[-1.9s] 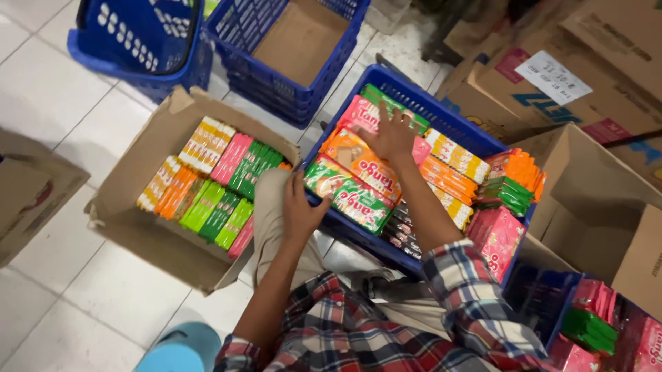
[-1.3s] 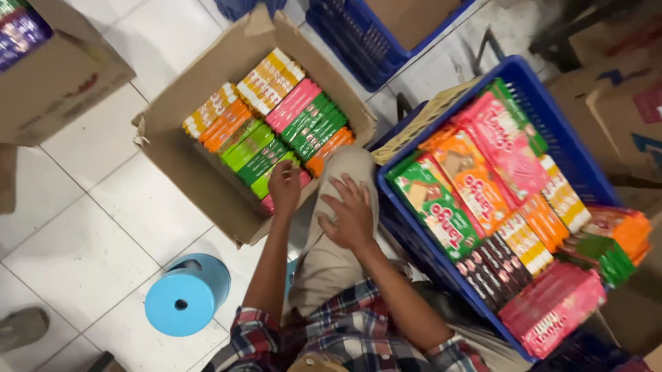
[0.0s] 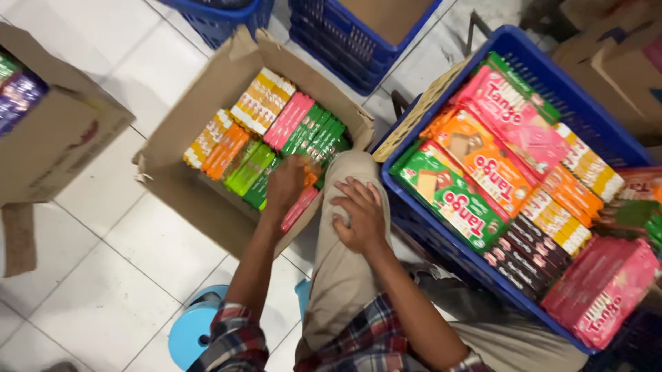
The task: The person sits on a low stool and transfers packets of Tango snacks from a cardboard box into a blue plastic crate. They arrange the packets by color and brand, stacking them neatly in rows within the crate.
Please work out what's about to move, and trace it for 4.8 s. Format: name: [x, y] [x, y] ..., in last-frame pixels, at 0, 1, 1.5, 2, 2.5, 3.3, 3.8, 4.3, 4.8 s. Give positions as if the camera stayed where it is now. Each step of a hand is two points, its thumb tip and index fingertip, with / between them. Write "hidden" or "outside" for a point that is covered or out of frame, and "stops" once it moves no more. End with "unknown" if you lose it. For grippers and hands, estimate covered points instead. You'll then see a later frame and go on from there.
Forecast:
orange Tango wafer stack: [308, 174] [524, 161] stops
green Tango wafer stack: [319, 142] [319, 142] [319, 142] [319, 142] [327, 141] [293, 138] [430, 218] [475, 146] [467, 162]
left hand: [309, 173]/[296, 163] [389, 235]/[386, 221] [306, 199]/[307, 198] [312, 190]/[305, 179] [327, 163]/[327, 155] [291, 169]/[269, 141] [398, 250]/[385, 205] [372, 256]/[368, 232] [316, 229]/[312, 213]
right hand: [333, 216]/[331, 203] [491, 178]/[555, 128] [363, 216]/[366, 190] [316, 198]/[323, 194] [320, 179]/[327, 181] [313, 201]/[326, 176] [396, 233]/[446, 163] [440, 163]/[471, 127] [346, 202]/[344, 179]

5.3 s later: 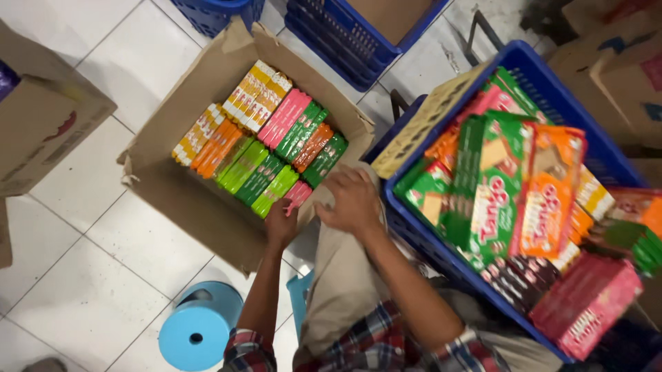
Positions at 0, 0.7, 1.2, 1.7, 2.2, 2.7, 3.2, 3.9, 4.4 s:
green Tango wafer stack: [302, 130] [309, 124] [305, 139] [324, 186] [574, 321] [547, 257] [550, 274] stops
left hand: [296, 207]/[290, 201] [315, 150]/[301, 130] [312, 157]/[293, 142] [312, 204]/[278, 173] [451, 296]/[447, 252] [424, 288]/[425, 269] [404, 271]/[406, 254] [284, 198]/[281, 194] [288, 154]/[275, 130]
right hand: [315, 202]/[322, 183] [317, 175]/[320, 161] [322, 185]/[328, 171] [353, 198]/[362, 157] [538, 315]/[614, 269] [512, 249]/[563, 234] [490, 253]/[522, 242] [318, 205]/[323, 189] [310, 187]/[318, 179]

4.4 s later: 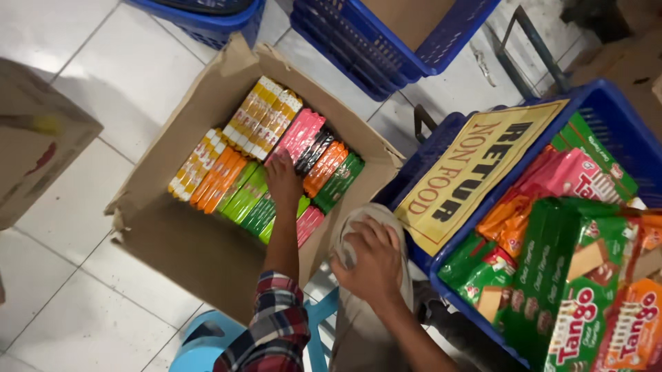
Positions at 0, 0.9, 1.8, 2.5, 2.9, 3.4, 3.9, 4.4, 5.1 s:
pink Tango wafer stack: [297, 137] [301, 198] outside outside outside stops
yellow-white Tango wafer stack: [274, 124] [274, 124] [274, 124] [274, 124] [274, 124] [274, 124] [274, 120] [287, 130] [370, 328]
left hand: [300, 177]/[285, 153] [311, 218]/[289, 206] outside outside/[464, 346] [376, 303]/[375, 289] [298, 238]/[292, 230] [285, 151]/[265, 125] [288, 162]/[270, 142] [343, 337]/[346, 305]
right hand: [335, 250]/[344, 239] [343, 252]/[356, 237] outside outside [415, 369]/[421, 359] [347, 261]/[349, 243] [336, 248]/[339, 232] [334, 246]/[343, 234] [392, 342]/[372, 303]

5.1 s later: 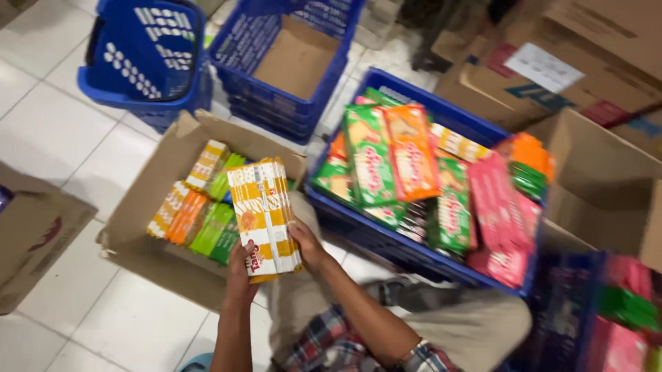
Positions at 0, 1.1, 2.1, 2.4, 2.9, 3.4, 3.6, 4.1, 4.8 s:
yellow-white Tango wafer stack: [264, 219] [447, 171] [451, 180] stops
orange Tango wafer stack: [187, 217] [187, 217] [187, 217] [185, 213] [203, 222] [210, 232] [226, 230] [399, 229] [499, 196]
left hand: [255, 241]/[260, 229] [359, 261]/[358, 248] [232, 254]/[223, 250] [193, 239]/[179, 222] [201, 239]/[190, 225] [217, 238]/[202, 239] [232, 244]/[214, 235] [357, 279]/[357, 244] [339, 292]/[333, 292]
right hand: [283, 229]/[271, 215] [429, 190]/[460, 170] [264, 248]/[265, 236] [252, 237]/[254, 232] [254, 232]/[256, 229] [250, 242]/[252, 225] [250, 248]/[254, 212] [409, 259]/[442, 201] [508, 199]/[526, 173]

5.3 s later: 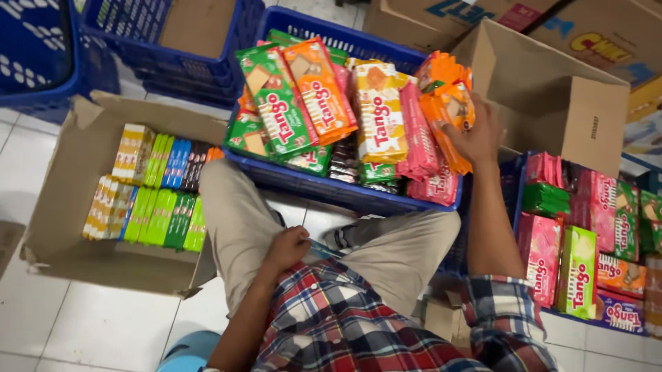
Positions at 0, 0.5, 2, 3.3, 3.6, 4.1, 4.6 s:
orange Tango wafer stack: [451, 124] [484, 129] stops
yellow-white Tango wafer stack: [102, 208] [102, 208] [147, 226] [423, 115] [428, 118] [436, 124] [444, 129]
left hand: [310, 242]/[308, 236] [232, 214]/[230, 214] [160, 233]/[142, 243] unknown
right hand: [443, 124]/[472, 92] [245, 208]/[233, 201] [196, 208]/[195, 193] [414, 105]/[436, 95] unknown

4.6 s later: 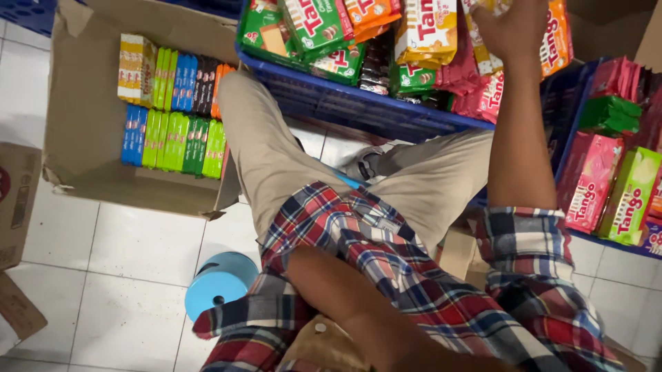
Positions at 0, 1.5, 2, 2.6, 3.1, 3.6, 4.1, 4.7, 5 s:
orange Tango wafer stack: [370, 12] outside outside outside outside stops
green Tango wafer stack: [316, 21] [316, 21] outside outside outside outside stops
yellow-white Tango wafer stack: [425, 28] [425, 28] [425, 28] [425, 28] [418, 15] outside outside outside outside
yellow-white Tango wafer stack: [486, 36] [485, 19] [485, 19] [485, 19] [485, 19] outside [476, 4] [468, 12] [450, 35]
left hand: outside [266, 29]/[257, 4] [318, 42]/outside [320, 49]/[303, 5] [313, 44]/[309, 10] [459, 61]/outside [412, 10]/outside [400, 9]/outside outside
right hand: [476, 6]/outside outside outside outside outside [471, 42]/outside [477, 41]/[500, 3] [449, 54]/[479, 15] [442, 84]/[465, 23]

